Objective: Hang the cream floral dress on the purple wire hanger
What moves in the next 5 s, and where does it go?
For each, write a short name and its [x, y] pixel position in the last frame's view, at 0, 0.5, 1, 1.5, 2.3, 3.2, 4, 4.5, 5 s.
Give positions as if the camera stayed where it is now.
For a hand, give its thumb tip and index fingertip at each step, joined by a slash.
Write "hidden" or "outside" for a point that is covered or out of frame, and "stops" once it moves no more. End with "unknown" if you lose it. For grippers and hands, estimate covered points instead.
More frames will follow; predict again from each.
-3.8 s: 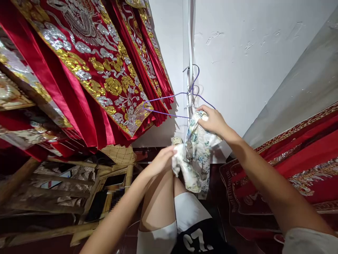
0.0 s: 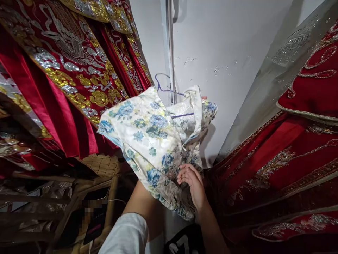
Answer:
cream floral dress: [158, 145] [168, 149] [165, 147] [168, 149] [177, 148] [167, 136] [173, 172] [170, 157] [174, 156]
purple wire hanger: hidden hidden [170, 118] [170, 118] [170, 118] [170, 118] [170, 118] [170, 118] [179, 119]
right hand: [186, 168]/[180, 171] [189, 165]/[180, 174] [179, 163]/[178, 176] [181, 163]/[183, 172] [173, 159]/[173, 167] [172, 144]/[176, 151] [174, 140]/[167, 154] [182, 128]/[177, 124] [198, 137]/[197, 138]

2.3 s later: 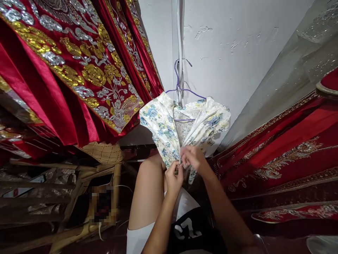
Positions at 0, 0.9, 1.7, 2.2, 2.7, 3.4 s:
cream floral dress: [184, 135] [173, 123] [182, 161] [175, 145] [180, 144] [183, 145]
purple wire hanger: [180, 104] [180, 104] [180, 104] [180, 104] [188, 103] [189, 105]
left hand: [183, 165]/[183, 169] [123, 92]/[130, 97] [185, 137]/[185, 135] [161, 145]/[158, 149] [139, 124]/[141, 118] [154, 106]/[160, 105]
right hand: [180, 147]/[180, 155] [178, 131]/[183, 139] [183, 127]/[174, 142] [188, 115]/[182, 111] [207, 124]/[206, 126] [207, 128]/[198, 118]

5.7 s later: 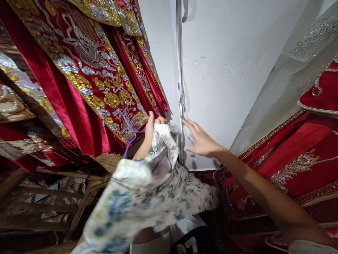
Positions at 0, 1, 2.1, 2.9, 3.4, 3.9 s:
cream floral dress: hidden [180, 144] [185, 143] [182, 139] [188, 157] [186, 173]
right hand: [183, 149]/[178, 125] [186, 157]/[180, 145] [193, 137]/[195, 144] [186, 141]/[190, 148] [187, 171]/[190, 179] [188, 153]/[188, 153]

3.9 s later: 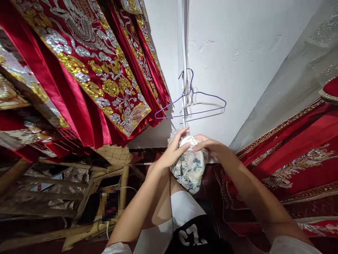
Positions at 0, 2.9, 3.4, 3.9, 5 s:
cream floral dress: [190, 165] [167, 176] [174, 138] [179, 143] [188, 138]
right hand: [192, 146]/[192, 146] [211, 222]/[180, 148] [192, 178]/[189, 166] [192, 166]/[193, 163] [191, 115]/[189, 121]

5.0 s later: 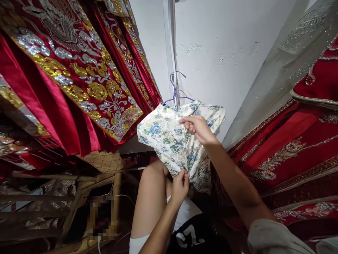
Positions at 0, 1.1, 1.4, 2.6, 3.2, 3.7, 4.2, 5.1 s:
cream floral dress: [181, 140] [180, 134] [185, 142] [174, 148] [185, 139] [185, 141] [183, 141] [145, 183]
purple wire hanger: [176, 104] [176, 104] [176, 104] [176, 104] [181, 105] [177, 103] [175, 102] [142, 146]
left hand: [189, 174]/[186, 181] [140, 137]/[140, 140] [163, 139]/[164, 143] [151, 148]/[147, 152] [154, 122]/[157, 115] [144, 114]/[145, 110] [147, 113]/[151, 111] [156, 104]/[167, 119]
right hand: [182, 117]/[181, 122] [181, 150]/[181, 157] [184, 145]/[184, 155] [194, 125]/[189, 125] [208, 113]/[204, 107] [210, 110]/[210, 111] unknown

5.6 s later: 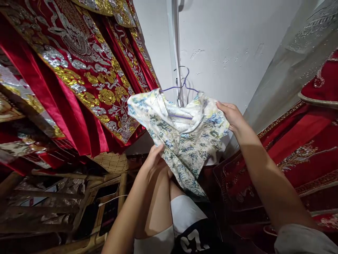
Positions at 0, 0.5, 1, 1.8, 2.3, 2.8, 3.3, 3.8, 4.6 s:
cream floral dress: [183, 138] [180, 141] [180, 142] [191, 141] [180, 130] [193, 137] [192, 163] [189, 163] [186, 147]
purple wire hanger: [181, 101] [183, 112] [183, 112] [183, 112] [183, 112] [183, 112] [183, 112] [183, 112] [191, 112]
left hand: [163, 143]/[167, 142] [179, 165]/[172, 154] [174, 166]/[163, 157] [184, 135]/[184, 127] unknown
right hand: [215, 102]/[211, 108] [195, 159]/[192, 164] [186, 166]/[189, 175] [186, 113]/[185, 121] [186, 142]/[187, 149] [197, 160]/[196, 168] [194, 160]/[197, 168] [185, 146]/[184, 144] [203, 126]/[209, 132]

